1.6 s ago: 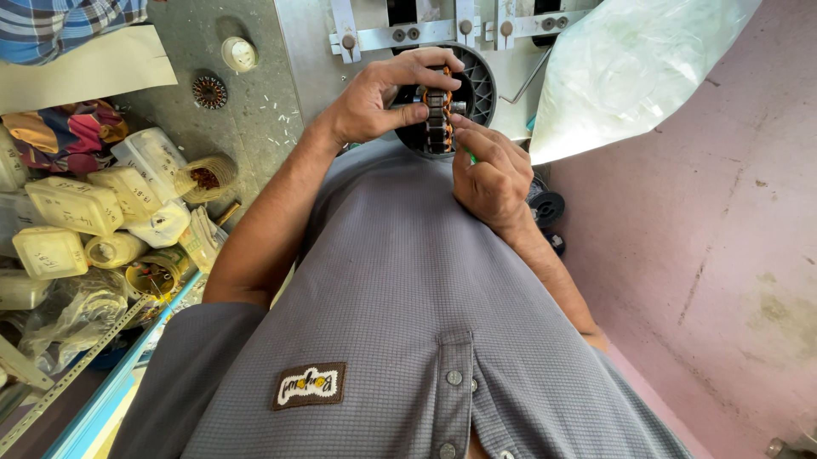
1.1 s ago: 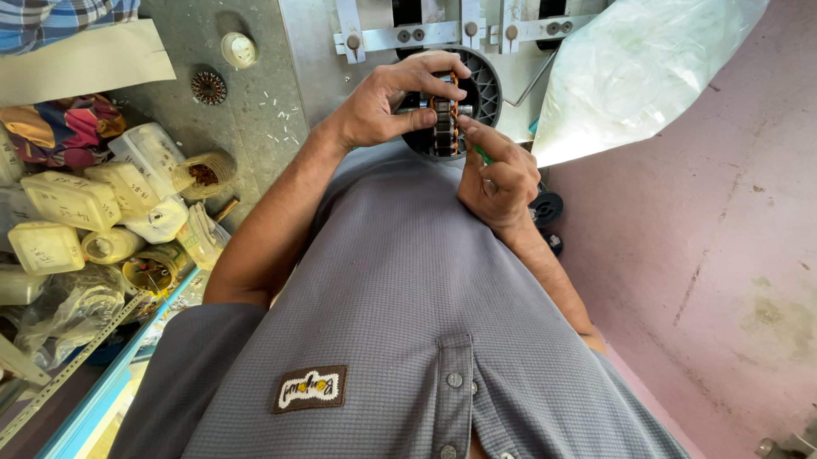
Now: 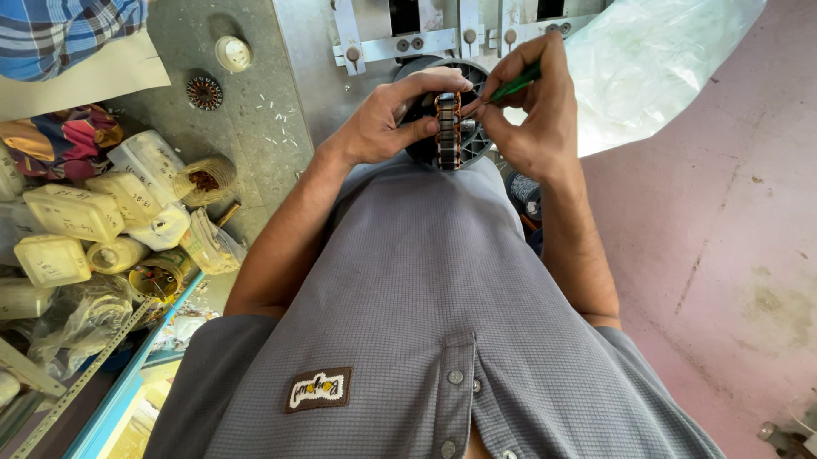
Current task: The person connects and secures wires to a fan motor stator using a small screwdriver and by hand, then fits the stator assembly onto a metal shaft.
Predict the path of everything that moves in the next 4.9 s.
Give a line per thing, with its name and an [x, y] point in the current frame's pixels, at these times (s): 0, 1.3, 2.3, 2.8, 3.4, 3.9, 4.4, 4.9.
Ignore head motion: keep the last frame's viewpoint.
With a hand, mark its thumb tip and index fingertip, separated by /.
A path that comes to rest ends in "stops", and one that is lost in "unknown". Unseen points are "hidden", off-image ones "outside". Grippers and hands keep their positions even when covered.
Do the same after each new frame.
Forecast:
small green-handled screwdriver: [503, 92] [610, 98] [630, 116] [608, 139] [542, 161] [520, 154] [521, 151] [533, 147]
left hand: [441, 131]/[461, 87] [442, 112]/[458, 85] [444, 108]/[455, 89] [505, 141]/[511, 118] [481, 132]/[482, 125] [474, 134]/[480, 130] [476, 131]/[477, 129] [477, 132]/[480, 118]
right hand: [488, 96]/[516, 75] [603, 94]/[606, 82] [619, 95]/[623, 94] [569, 117]/[591, 103] [496, 141]/[504, 130] [494, 136]/[502, 135] [494, 130]/[499, 128] [494, 129]/[498, 124]

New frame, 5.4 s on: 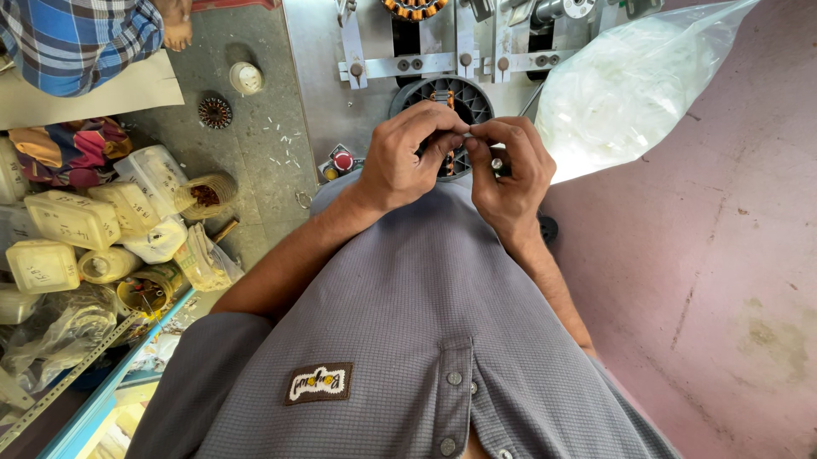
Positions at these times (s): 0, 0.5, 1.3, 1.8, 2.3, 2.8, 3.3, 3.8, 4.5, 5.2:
copper-wound motor stator: [443, 133] [439, 137] [440, 140] [436, 141] [433, 145] [432, 148] [429, 149] [444, 137] [439, 139] [447, 141]
small green-handled screwdriver: [498, 163] [492, 161] [480, 163] [507, 130] [505, 116] [499, 117] [492, 111] [535, 115] [520, 131] [479, 173]
left hand: [457, 134]/[459, 126] [431, 134]/[447, 100] [439, 142]/[453, 120] [433, 148]/[449, 120] [435, 155]/[449, 122] [436, 158]/[449, 125] [428, 155]/[442, 122] [440, 168]/[462, 100] [465, 174]/[467, 91] [435, 146]/[459, 120]
right hand: [472, 132]/[476, 129] [461, 145]/[467, 139] [458, 145]/[461, 142] [464, 144]/[465, 133] [456, 144]/[466, 130] [453, 144]/[464, 132] [448, 138]/[460, 123] [529, 116]/[551, 80] [508, 134]/[555, 108] [467, 165]/[496, 184]

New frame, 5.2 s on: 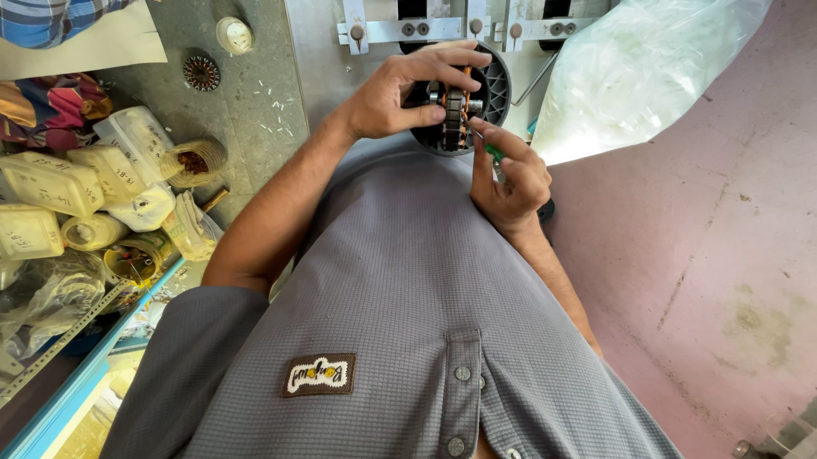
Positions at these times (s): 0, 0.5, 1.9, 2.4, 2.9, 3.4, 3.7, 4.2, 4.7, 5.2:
small green-handled screwdriver: [489, 148] [489, 133] [512, 86] [493, 123] [567, 109] [612, 100] [609, 98] [615, 107] stops
left hand: [442, 117]/[469, 88] [450, 125]/[467, 102] [443, 117]/[466, 71] [447, 119]/[467, 71] [448, 114]/[467, 71] [450, 115]/[468, 67] [449, 116]/[467, 68] [442, 111]/[451, 65] stops
right hand: [476, 138]/[508, 160] [476, 127]/[504, 137] [488, 92]/[522, 60] [476, 113]/[501, 100] [644, 87]/[631, 87] [598, 93]/[608, 80] [597, 95]/[606, 81] [606, 91]/[610, 84] [611, 90]/[612, 87] [613, 94]/[614, 89]

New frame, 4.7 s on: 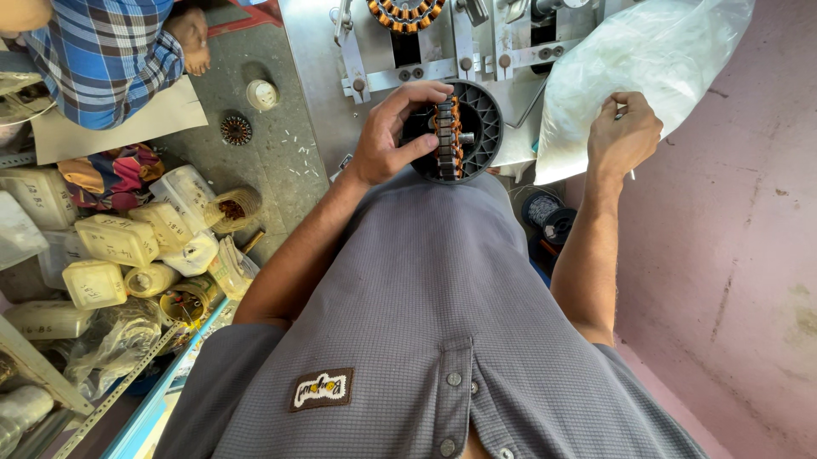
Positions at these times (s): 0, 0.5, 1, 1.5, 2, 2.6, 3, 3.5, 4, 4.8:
small green-handled screwdriver: [622, 117] [620, 122] [637, 127] [523, 168] [511, 170] [514, 159] [499, 168] [510, 159] [499, 170] [479, 166]
small white insulation strip: hidden hidden hidden [484, 143] [473, 147] [465, 136] [461, 136] [468, 131] [461, 143] [455, 142]
left hand: [436, 142]/[440, 100] [435, 143]/[441, 103] [443, 147]/[452, 112] [482, 146]/[477, 133] [461, 145]/[465, 141] [458, 142]/[459, 127] [455, 139]/[452, 129] [441, 135]/[448, 98] [446, 150]/[461, 114] [441, 143]/[457, 115]
right hand: [611, 101]/[611, 98] [612, 104]/[613, 100] [634, 110]/[635, 105] [492, 139]/[502, 134] [486, 144]/[487, 141] [476, 137]/[480, 131] [466, 138]/[472, 132] [474, 137]/[481, 131] [467, 147]/[472, 146] [461, 147]/[462, 144]

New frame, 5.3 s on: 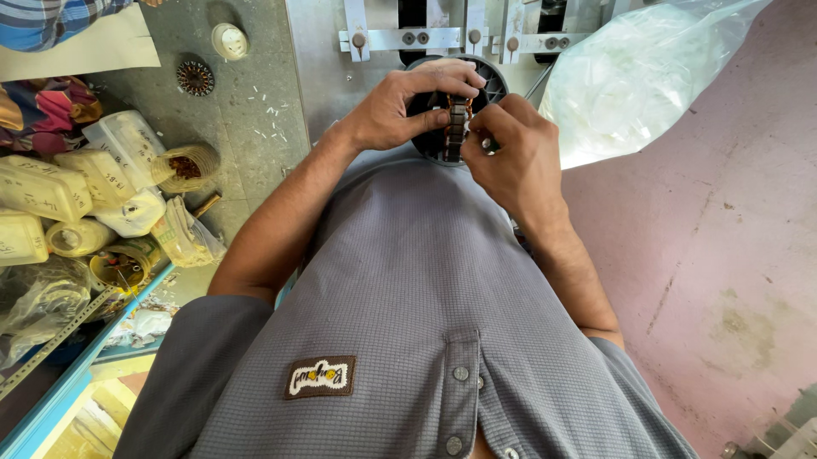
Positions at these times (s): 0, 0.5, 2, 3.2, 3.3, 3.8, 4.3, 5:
small green-handled screwdriver: [488, 144] [507, 123] [545, 108] [480, 175] [477, 175] [499, 160] [503, 134] [512, 117]
left hand: [451, 127]/[472, 97] [449, 129]/[468, 97] [468, 174]/[485, 52] [454, 128]/[477, 100] [455, 129]/[474, 104] [457, 135]/[475, 112] [453, 139]/[475, 112] [451, 133]/[474, 89]
right hand: [475, 134]/[477, 131] [474, 137]/[478, 122] [552, 99]/[576, 69] [464, 163]/[468, 172] [461, 158]/[462, 172] [487, 152]/[520, 173] [488, 131]/[517, 135] [498, 114]/[531, 103]

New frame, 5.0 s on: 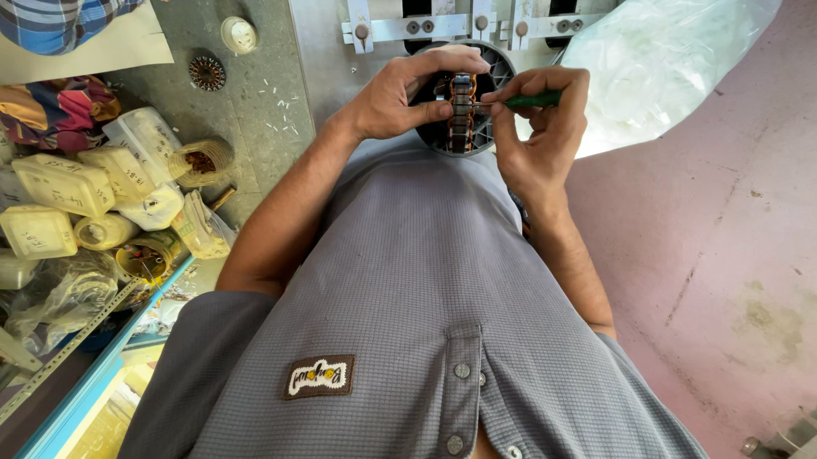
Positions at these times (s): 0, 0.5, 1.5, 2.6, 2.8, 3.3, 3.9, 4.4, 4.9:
copper-wound motor stator: [462, 111] [463, 114] [466, 111] [449, 105] [446, 108] [446, 111] [439, 105] stops
small green-handled screwdriver: [517, 102] [524, 90] [641, 109] [632, 87] [643, 95] [653, 98] hidden hidden hidden
left hand: [452, 121]/[476, 73] [452, 121]/[475, 72] [457, 111]/[474, 72] [421, 101]/[430, 43] [418, 101]/[425, 40] [433, 111]/[451, 72] [464, 141]/[474, 121] [457, 143]/[468, 127] [458, 145]/[469, 130]
right hand: [502, 99]/[536, 87] [507, 91]/[531, 71] [639, 79]/[651, 62] [620, 72]/[624, 66] [628, 74]/[634, 76] [633, 83]/[637, 87] [595, 82]/[604, 70] [619, 76]/[624, 55] [617, 73]/[624, 68]

